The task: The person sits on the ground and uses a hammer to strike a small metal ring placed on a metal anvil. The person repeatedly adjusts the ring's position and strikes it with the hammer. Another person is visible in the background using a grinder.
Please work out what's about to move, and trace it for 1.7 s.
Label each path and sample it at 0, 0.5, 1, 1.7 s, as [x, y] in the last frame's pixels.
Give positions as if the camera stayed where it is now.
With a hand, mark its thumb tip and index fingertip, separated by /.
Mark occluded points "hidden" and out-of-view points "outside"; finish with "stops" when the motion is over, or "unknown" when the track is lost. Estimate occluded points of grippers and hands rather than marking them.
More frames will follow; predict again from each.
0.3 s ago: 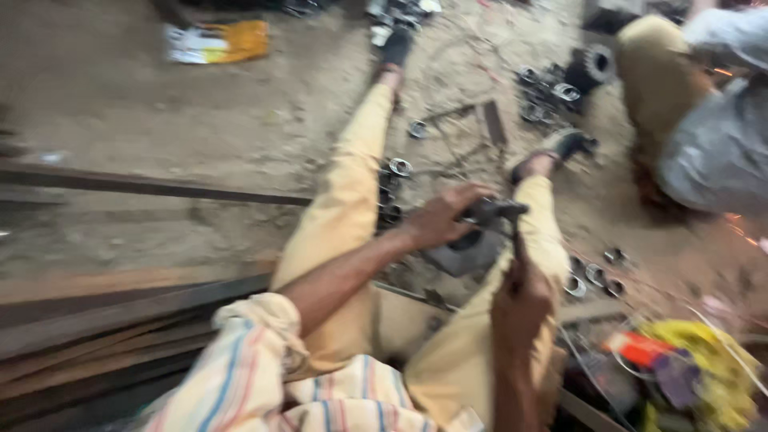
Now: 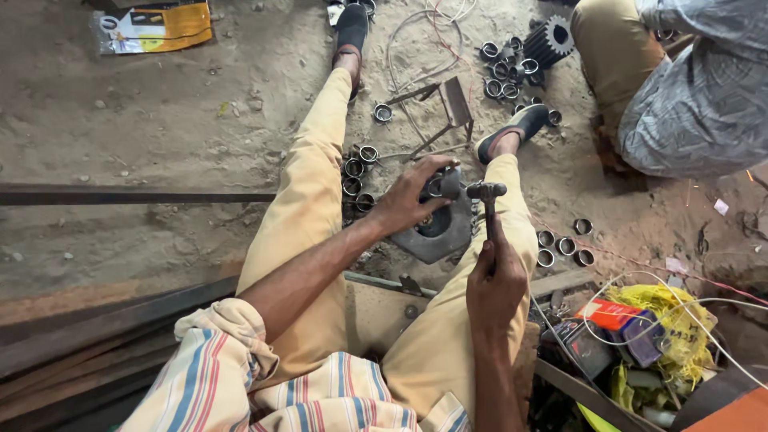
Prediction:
small metal ring with tab: [442, 185] [444, 190] [447, 198] [426, 175]
left hand: [449, 201]/[452, 159] [448, 209]/[458, 168] [448, 214]/[455, 174] [451, 184]/[440, 161]

